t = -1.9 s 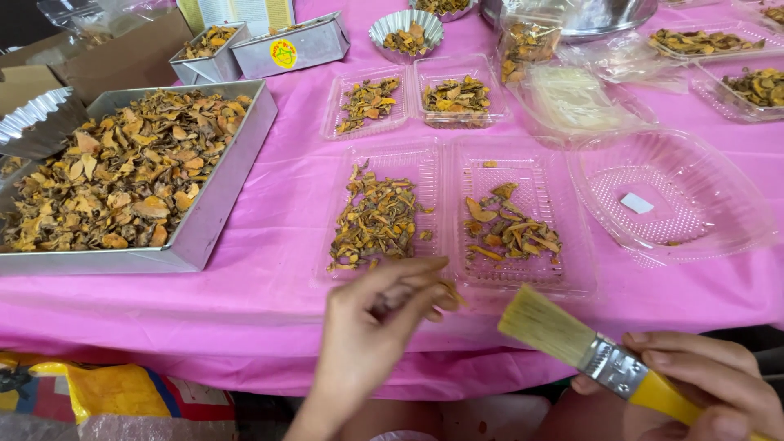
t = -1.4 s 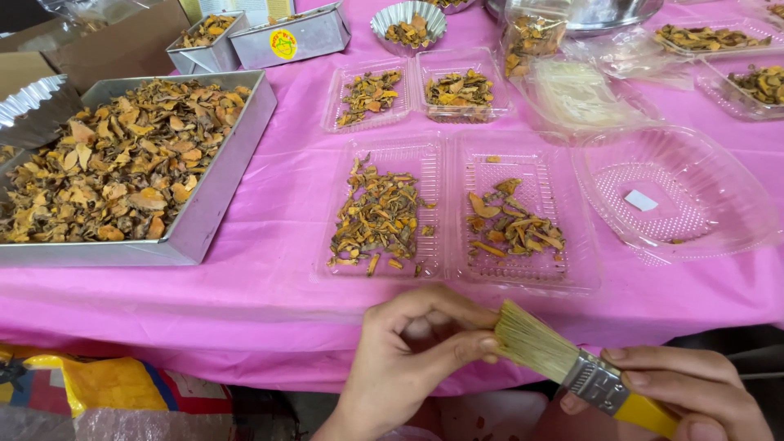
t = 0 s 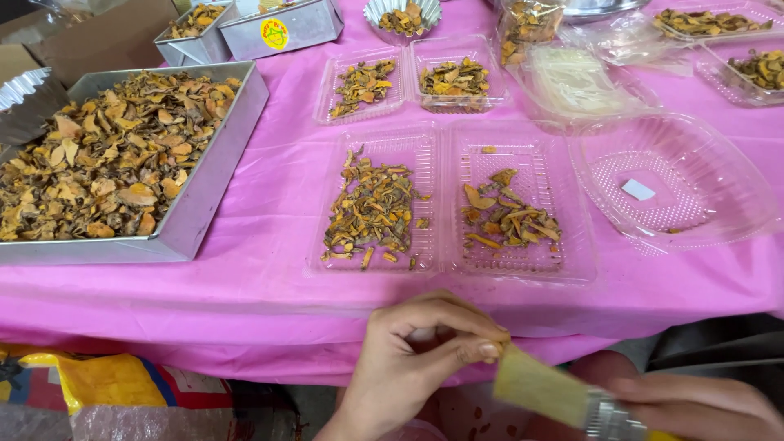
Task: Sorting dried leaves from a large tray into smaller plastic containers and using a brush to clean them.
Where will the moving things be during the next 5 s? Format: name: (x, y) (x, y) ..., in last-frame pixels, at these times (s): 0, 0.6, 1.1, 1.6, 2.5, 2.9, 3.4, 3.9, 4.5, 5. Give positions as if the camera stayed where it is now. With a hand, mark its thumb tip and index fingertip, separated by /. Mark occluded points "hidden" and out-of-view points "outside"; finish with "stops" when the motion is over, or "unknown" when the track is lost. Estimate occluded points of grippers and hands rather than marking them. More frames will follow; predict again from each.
yellow-handled paintbrush: (610, 418) (608, 415) (598, 397) (595, 405) (619, 409) (601, 414) (603, 397) (598, 393) (567, 355) (556, 334)
small tan dried slice: (502, 350) (496, 356) (508, 327) (507, 324) (510, 343) (539, 233) (516, 260) stops
curved orange-brown dried slice: hidden hidden hidden hidden hidden hidden hidden hidden (396, 239) (460, 285)
left hand: (496, 346)/(501, 337) (485, 341)/(488, 339) (497, 331)/(507, 322) (496, 332)/(506, 322) (504, 347)/(503, 328) (526, 234)/(533, 229) (355, 224)/(358, 205) (359, 236)/(371, 240) (382, 253)/(387, 247) (438, 303)/(448, 305)
right hand: outside/(606, 412) outside/(627, 403) (707, 425)/(622, 386) (654, 440)/(622, 385) (651, 424)/(611, 397) (663, 429)/(616, 391) (652, 402)/(613, 374) (649, 391)/(610, 369) (668, 347)/(593, 338) (654, 335)/(589, 323)

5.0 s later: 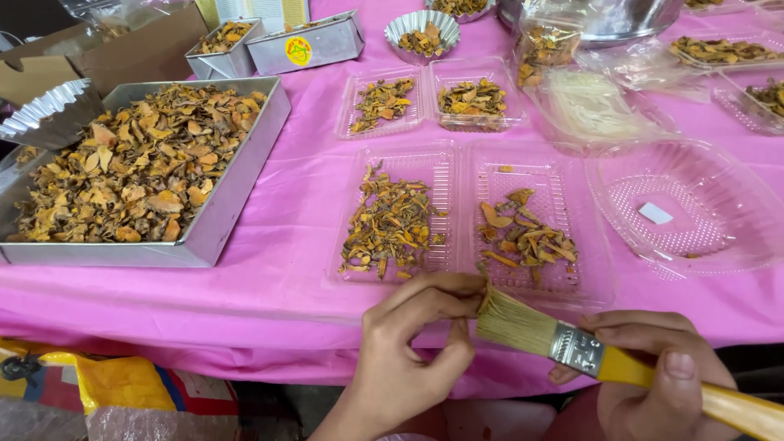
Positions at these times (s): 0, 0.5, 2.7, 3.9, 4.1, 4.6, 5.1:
yellow-handled paintbrush: (577, 350) (599, 363) (636, 397) (601, 403) (595, 404) (612, 399) (602, 406)
curved orange-brown dried slice: (485, 298) (494, 305) (503, 340) (489, 330) (498, 372) (503, 350) (505, 338)
left hand: (463, 314)/(474, 316) (486, 330)/(481, 285) (498, 363)/(489, 317) (482, 352)/(484, 306) (494, 360)/(492, 300) (494, 337)/(502, 322) (497, 352)/(503, 330)
right hand: (678, 355)/(610, 341) (729, 394)/(650, 363) (663, 408)/(615, 387) unknown

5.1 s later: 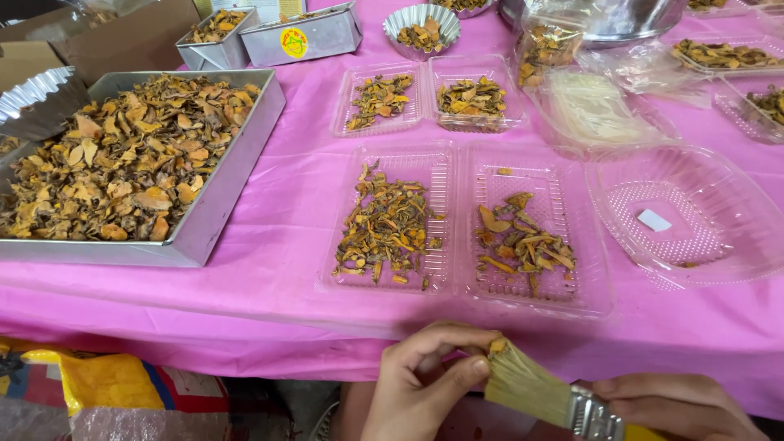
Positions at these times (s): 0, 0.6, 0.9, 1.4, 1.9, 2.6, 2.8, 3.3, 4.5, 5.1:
yellow-handled paintbrush: (594, 418) (621, 405) (611, 408) (507, 422) (495, 430) (513, 435) (509, 435) (513, 436) (511, 439) outside
curved orange-brown dried slice: (497, 348) (497, 366) (493, 350) (671, 250) (682, 240) hidden hidden hidden hidden hidden
left hand: (489, 365)/(495, 342) (487, 370)/(492, 345) (486, 366)/(493, 353) (666, 253)/(676, 244) (681, 169)/(699, 179) (684, 215)/(713, 227) (647, 180)/(687, 198) (405, 208)/(407, 191) (384, 222)/(391, 220) (390, 230)/(388, 236)
right hand: outside/(626, 398) outside/(622, 395) outside/(623, 393) (603, 319)/(537, 333) (513, 395)/(503, 415) (521, 404)/(510, 430) (519, 403)/(506, 426) (531, 399)/(513, 423) stops

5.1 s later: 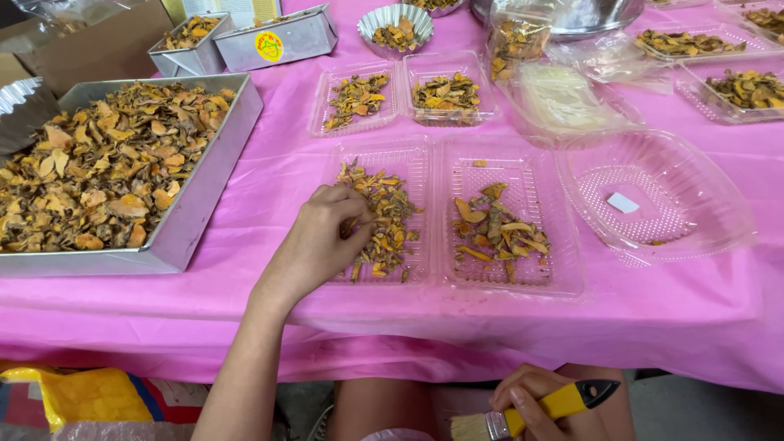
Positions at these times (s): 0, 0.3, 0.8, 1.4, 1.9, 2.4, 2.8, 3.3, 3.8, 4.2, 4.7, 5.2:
yellow-handled paintbrush: (497, 425) (500, 430) (511, 433) (576, 294) (582, 318) (590, 327) (595, 317) (598, 309) (606, 311) (640, 338) (634, 339) (629, 344)
tiny brown dried piece: hidden hidden (365, 207) (485, 259) (501, 261) (503, 265) (502, 263) (507, 268) (510, 274) (505, 205) hidden hidden
left hand: (369, 224)/(368, 230) (366, 210)/(370, 207) (367, 206)/(369, 205) (471, 259)/(478, 252) (489, 259)/(497, 257) (487, 259)/(495, 259) (491, 266)/(500, 258) (501, 284)/(505, 259) (498, 282)/(508, 258) (508, 212)/(516, 180) (370, 228)/(378, 206) (359, 225)/(370, 220)
right hand: (511, 383)/(494, 408) (521, 386)/(502, 416) (538, 392)/(515, 419) (660, 319)/(620, 297) (701, 341)/(634, 313) (699, 333)/(637, 315) (696, 325)/(640, 312) (689, 324)/(641, 311) (698, 346)/(642, 321) (746, 341)/(671, 333) (725, 329)/(660, 335) (714, 332)/(655, 336)

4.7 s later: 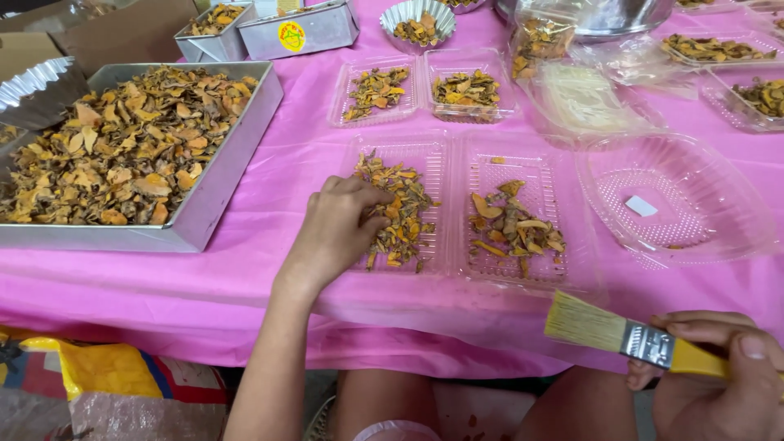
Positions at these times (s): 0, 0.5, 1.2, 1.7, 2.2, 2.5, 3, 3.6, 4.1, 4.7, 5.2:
yellow-handled paintbrush: (647, 344) (642, 349) (632, 353) (624, 356) (629, 353) (587, 332) (590, 335) (594, 347) (594, 357) (617, 350) (609, 373)
rounded orange dried slice: hidden hidden hidden (392, 211) (413, 213) (494, 268) (498, 281) (491, 289) (492, 288) (503, 299) (505, 296)
left hand: (383, 220)/(392, 198) (372, 216)/(384, 212) (375, 206)/(393, 192) (391, 216)/(404, 210) (411, 222)/(420, 204) (491, 279)/(501, 258) (491, 290)/(508, 269) (482, 315)/(483, 272) (485, 312)/(487, 276) (496, 316)/(495, 282) (497, 305)/(500, 282)
right hand: (743, 338)/(674, 341) (732, 340)/(669, 342) (720, 347)/(664, 343) (707, 349)/(660, 344) (719, 353)/(676, 355) (688, 360)/(628, 335) (688, 358)/(630, 338) (697, 380)/(633, 351) (690, 378)/(615, 362) (726, 389)/(637, 364) (719, 391)/(628, 367)

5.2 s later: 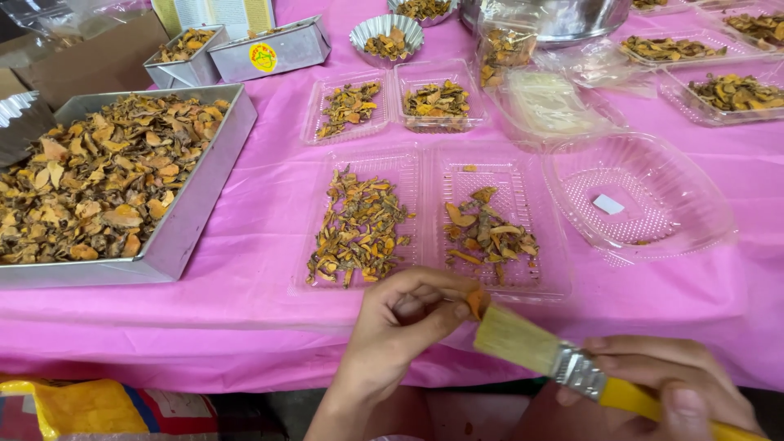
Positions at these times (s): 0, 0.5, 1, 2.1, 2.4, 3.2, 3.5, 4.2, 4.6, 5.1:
yellow-handled paintbrush: (578, 371) (580, 366) (563, 370) (574, 356) (568, 358) (573, 351) (546, 351) (601, 363) (559, 345) (578, 326)
rounded orange dried slice: (478, 301) (493, 293) (488, 291) (510, 272) (510, 272) (510, 272) (510, 272) (510, 272) (510, 272) hidden
small orange dried piece: hidden hidden hidden hidden hidden (403, 235) (456, 292) (487, 307) (473, 264) (495, 274)
left hand: (468, 312)/(469, 289) (477, 304)/(495, 283) (472, 302)/(491, 282) (372, 246)/(392, 218) (360, 242)/(385, 232) (396, 234)/(399, 221) (446, 285)/(454, 281) (476, 302)/(487, 292) (463, 265)/(474, 253) (484, 282)/(493, 269)
right hand: (679, 383)/(597, 364) (699, 382)/(621, 365) (660, 382)/(590, 366) (661, 344)/(596, 341) (645, 346)/(588, 343) (656, 357)/(604, 343) (627, 374)/(575, 348) (702, 401)/(623, 369) (654, 356)/(585, 353) (674, 354)/(630, 338)

